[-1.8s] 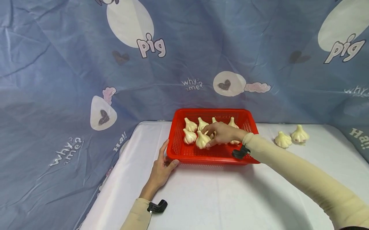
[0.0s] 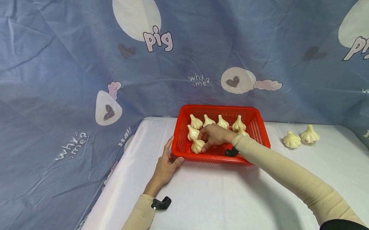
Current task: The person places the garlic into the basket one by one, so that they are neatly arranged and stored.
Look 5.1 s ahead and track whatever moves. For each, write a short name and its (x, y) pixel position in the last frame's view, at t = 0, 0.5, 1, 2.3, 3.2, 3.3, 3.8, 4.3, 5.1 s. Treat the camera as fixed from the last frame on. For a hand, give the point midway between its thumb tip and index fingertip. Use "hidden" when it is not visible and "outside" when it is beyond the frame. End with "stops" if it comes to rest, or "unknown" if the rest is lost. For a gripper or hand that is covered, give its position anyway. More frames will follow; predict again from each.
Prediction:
right hand: (197, 147) (196, 147) (196, 147) (197, 146) (257, 124) (265, 123) (289, 137) (288, 141) (283, 142)

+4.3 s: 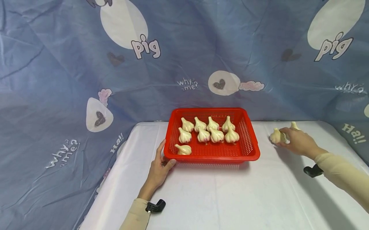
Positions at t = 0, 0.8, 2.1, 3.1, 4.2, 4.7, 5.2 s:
white garlic bulb: (277, 137) (274, 136) (262, 123) (239, 123) (209, 135) (208, 142) (204, 147)
right hand: (274, 138) (270, 139) (259, 126) (235, 127) (207, 139) (206, 145) (204, 151)

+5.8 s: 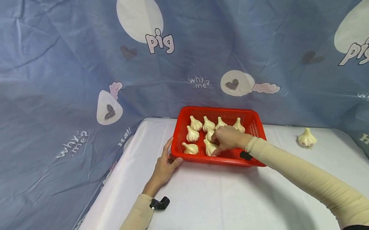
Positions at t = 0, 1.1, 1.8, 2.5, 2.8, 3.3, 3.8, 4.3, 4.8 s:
right hand: (211, 152) (211, 153) (222, 140) (290, 124) (310, 129) (303, 139) stops

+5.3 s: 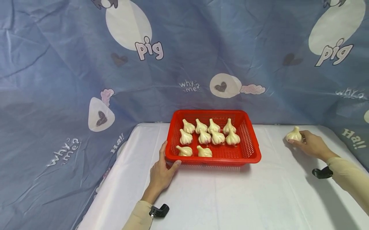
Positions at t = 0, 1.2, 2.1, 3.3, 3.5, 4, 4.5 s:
white garlic bulb: (294, 135) (274, 123) (251, 121) (226, 133) (222, 136) (221, 144) (220, 148)
right hand: (292, 137) (269, 128) (247, 126) (223, 134) (220, 137) (219, 146) (218, 150)

